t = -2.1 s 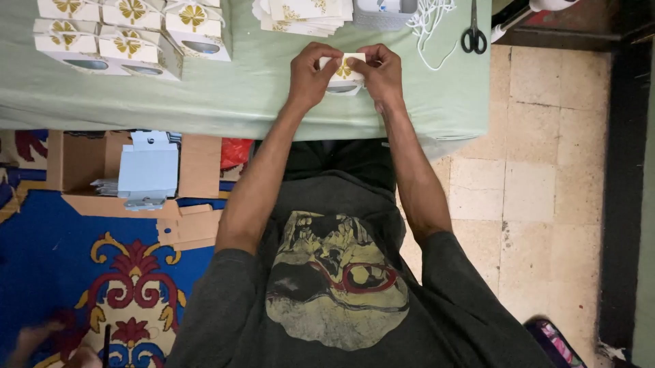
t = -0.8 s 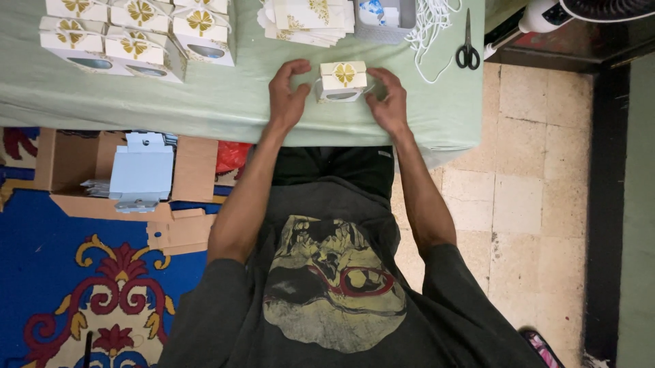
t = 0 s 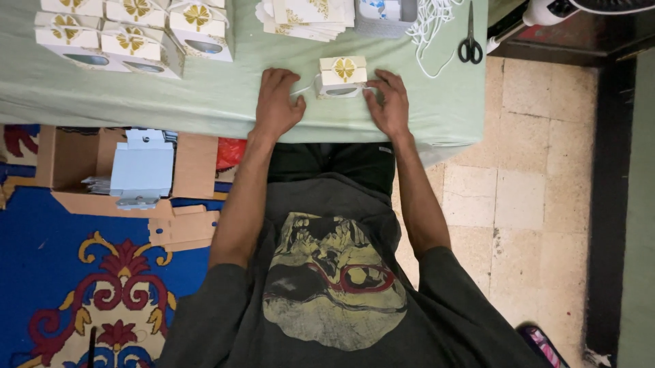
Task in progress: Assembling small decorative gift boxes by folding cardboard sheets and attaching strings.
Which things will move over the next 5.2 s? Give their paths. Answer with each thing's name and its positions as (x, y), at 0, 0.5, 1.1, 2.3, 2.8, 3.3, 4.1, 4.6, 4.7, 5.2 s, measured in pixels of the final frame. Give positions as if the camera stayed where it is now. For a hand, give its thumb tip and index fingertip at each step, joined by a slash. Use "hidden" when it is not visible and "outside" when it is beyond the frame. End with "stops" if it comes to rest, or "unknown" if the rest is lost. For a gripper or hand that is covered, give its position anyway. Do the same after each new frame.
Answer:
white string: (338, 88) (345, 71) (341, 67) (345, 54) (350, 44) (355, 37) (351, 34) (347, 38) (345, 39) (341, 43)
left hand: (298, 97)/(298, 78) (289, 80)/(293, 80) (280, 69)/(275, 60) (332, 43)/(332, 33) (348, 39)/(348, 34) (354, 39)/(355, 35) (353, 39)/(353, 33) (350, 42)/(353, 28) (353, 45)/(349, 21) (355, 45)/(351, 40)
right hand: (366, 89)/(366, 83) (378, 84)/(377, 83) (400, 94)/(400, 68) (375, 43)/(371, 32) (362, 44)/(359, 34) (361, 40)/(359, 27) (354, 41)/(361, 38) (355, 45)/(357, 34) (351, 45)/(356, 38) (353, 47)/(353, 41)

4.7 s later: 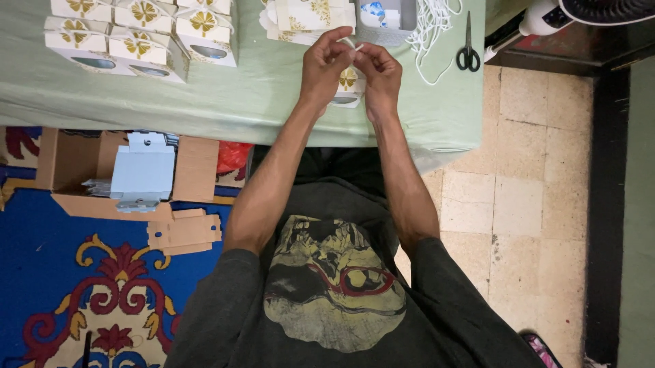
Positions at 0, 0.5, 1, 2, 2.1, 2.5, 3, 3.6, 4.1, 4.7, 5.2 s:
white string: (354, 46) (352, 50) (355, 52) (352, 58) (351, 58) (350, 60) (352, 55) stops
left hand: (355, 53)/(351, 30) (356, 53)/(353, 48) (353, 54)/(350, 53) (347, 49)/(344, 49) (347, 49)/(344, 49) (347, 48)/(343, 52) (345, 50)/(343, 54) (348, 50)/(343, 55) (345, 50)/(339, 55) (352, 55)/(347, 45) (348, 49)/(347, 46)
right hand: (353, 53)/(358, 46) (354, 55)/(354, 50) (362, 46)/(359, 44) (351, 65)/(349, 52) (351, 64)/(349, 57) (346, 63)/(348, 60) (354, 57)/(351, 49) (360, 55)/(356, 57) stops

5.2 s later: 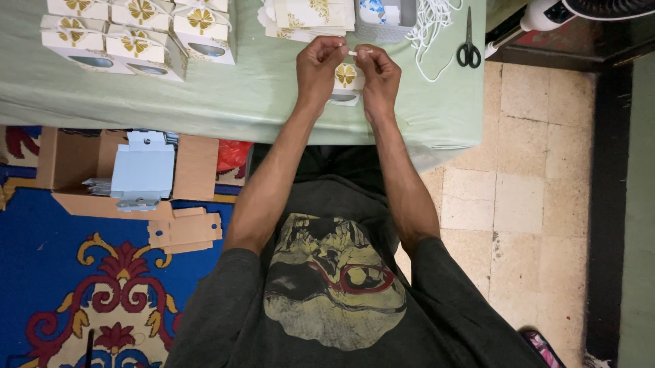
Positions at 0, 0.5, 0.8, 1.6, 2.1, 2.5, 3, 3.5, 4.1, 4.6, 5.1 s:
left hand: (346, 47)/(345, 44) (343, 49)/(342, 46) (339, 50)/(340, 46) (339, 51)/(339, 46) (334, 51)/(335, 49) (334, 51)/(336, 48) (335, 51)/(340, 49) (333, 55)/(337, 50) (328, 62)/(334, 59) stops

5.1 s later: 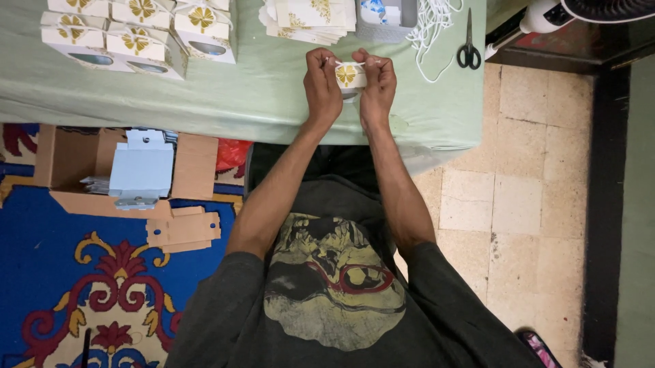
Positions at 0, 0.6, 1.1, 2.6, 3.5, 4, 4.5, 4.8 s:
left hand: (328, 59)/(330, 59) (336, 57)/(324, 57) (343, 58)/(339, 51) (338, 60)/(346, 56) (345, 61)/(338, 40) (347, 63)/(350, 53) (347, 64)/(350, 60) (347, 64)/(349, 61)
right hand: (371, 59)/(366, 62) (364, 57)/(375, 52) (361, 57)/(363, 51) (356, 54)/(356, 48) (354, 58)/(353, 54) stops

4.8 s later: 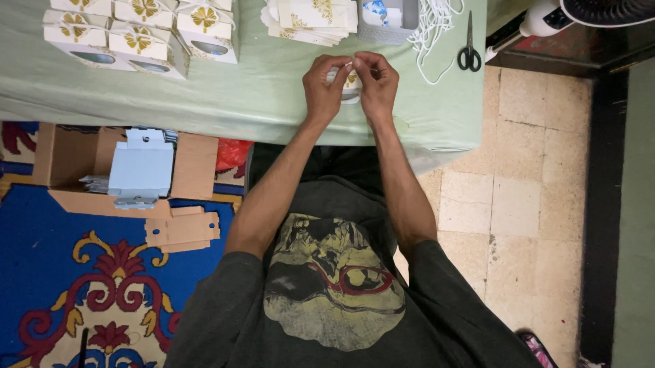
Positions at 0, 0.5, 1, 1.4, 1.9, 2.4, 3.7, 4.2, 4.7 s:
right hand: (356, 60)/(357, 55) (355, 61)/(359, 53) (355, 60)/(360, 57) (355, 60)/(359, 56) (350, 70)/(351, 57) (352, 67)/(352, 59) (353, 77)/(356, 73) (349, 72)/(355, 71) (351, 70)/(353, 72)

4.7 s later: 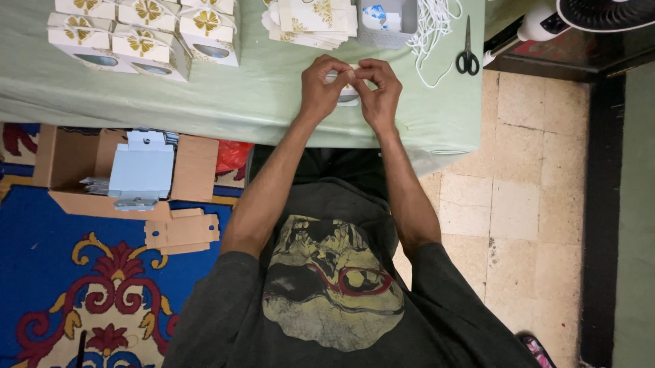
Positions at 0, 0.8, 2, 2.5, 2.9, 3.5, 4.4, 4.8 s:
left hand: (352, 73)/(350, 75) (351, 71)/(349, 75) (346, 65)/(345, 67) (343, 65)/(343, 67) (341, 65)/(341, 69) (340, 68)/(342, 69) stops

